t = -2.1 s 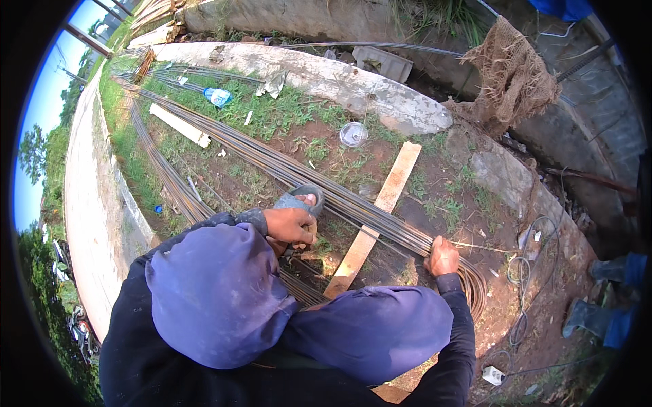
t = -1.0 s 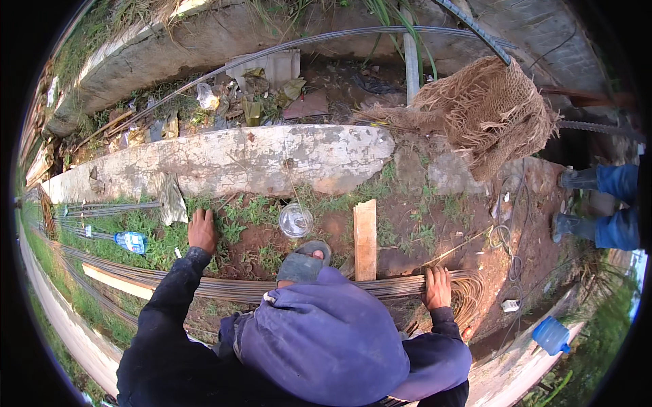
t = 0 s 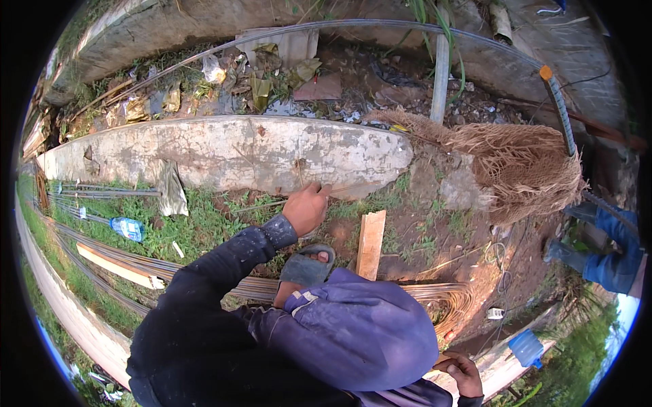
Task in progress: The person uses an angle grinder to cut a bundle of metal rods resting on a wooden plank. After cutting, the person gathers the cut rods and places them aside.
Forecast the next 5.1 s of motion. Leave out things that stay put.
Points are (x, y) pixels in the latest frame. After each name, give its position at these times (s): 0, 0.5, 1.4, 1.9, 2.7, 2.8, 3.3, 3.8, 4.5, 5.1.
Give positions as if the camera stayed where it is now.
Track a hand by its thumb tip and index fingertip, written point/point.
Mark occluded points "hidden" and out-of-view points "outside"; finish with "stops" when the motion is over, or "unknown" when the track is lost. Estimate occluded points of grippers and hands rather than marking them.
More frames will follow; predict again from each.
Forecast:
short thin metal rod: (290, 201) (311, 220) (355, 234) (369, 144) (427, 160) stops
thin bent tie wire: hidden hidden hidden hidden hidden hidden hidden hidden (436, 207) (379, 265)
left hand: (320, 205)/(328, 188) (326, 235)/(335, 221) (343, 238)/(346, 231) (371, 177)/(373, 171) (405, 180)/(413, 173) (403, 191)/(410, 184) (388, 228)/(395, 215) (406, 246)/(410, 232) (382, 263)/(385, 251) (386, 250)/(389, 249)
right hand: (448, 368)/(446, 354) (397, 285)/(414, 259) (372, 245)/(382, 243) (382, 264)/(403, 258) (390, 286)/(412, 286) (390, 285)/(413, 284) (353, 352)/(358, 306) (382, 306)/(387, 300) (436, 207)/(436, 207) (379, 269)/(376, 269)

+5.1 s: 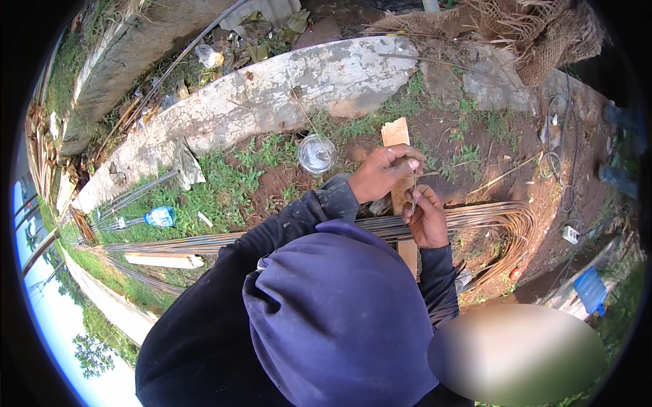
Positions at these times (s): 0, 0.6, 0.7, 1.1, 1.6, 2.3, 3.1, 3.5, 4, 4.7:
thin bent tie wire: (415, 183) (393, 175) (395, 177) (413, 183) (376, 167) (419, 150) (425, 174) (458, 171) (436, 172) (575, 225)
left hand: (416, 160)/(421, 161) (389, 143)/(393, 150) (386, 143)/(390, 147) (310, 174)/(303, 165) (354, 113)/(373, 127) (369, 66)/(398, 96) (371, 58)/(385, 111) (439, 169)/(454, 154) (405, 172)/(433, 175) (568, 230)/(582, 228)
right hand: (418, 190)/(414, 191) (400, 184)/(400, 189) (402, 181)/(400, 189) (414, 171)/(413, 176) (377, 175)/(384, 160) (431, 158)/(418, 151) (405, 195)/(404, 190) (458, 176)/(441, 168) (445, 170)/(438, 170) (580, 216)/(572, 223)

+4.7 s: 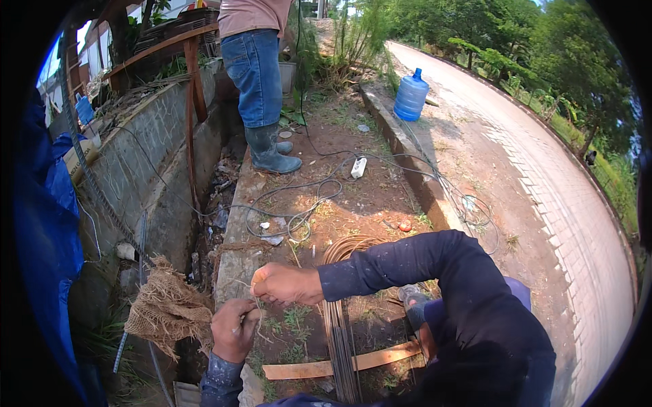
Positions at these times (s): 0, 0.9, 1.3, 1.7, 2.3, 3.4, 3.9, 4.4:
thin bent tie wire: (256, 303) (420, 262) (415, 290) (406, 286) hidden (316, 291) (302, 279) (322, 312)
short dark tie wire: hidden hidden hidden hidden (488, 288) (392, 287) (369, 295) (407, 290)
left hand: (258, 311)/(249, 306) (412, 266)/(413, 270) (409, 293)/(410, 296) (407, 283)/(407, 288) (216, 312)/(210, 313) (316, 285)/(323, 273) (292, 266)/(296, 263) (325, 313)/(328, 300)
right hand: (254, 293)/(260, 299) (430, 264)/(431, 265) (423, 289)/(423, 288) (445, 281)/(443, 280) (497, 275)/(499, 277) (396, 288)/(411, 289) (366, 296)/(372, 297) (413, 291)/(409, 289)

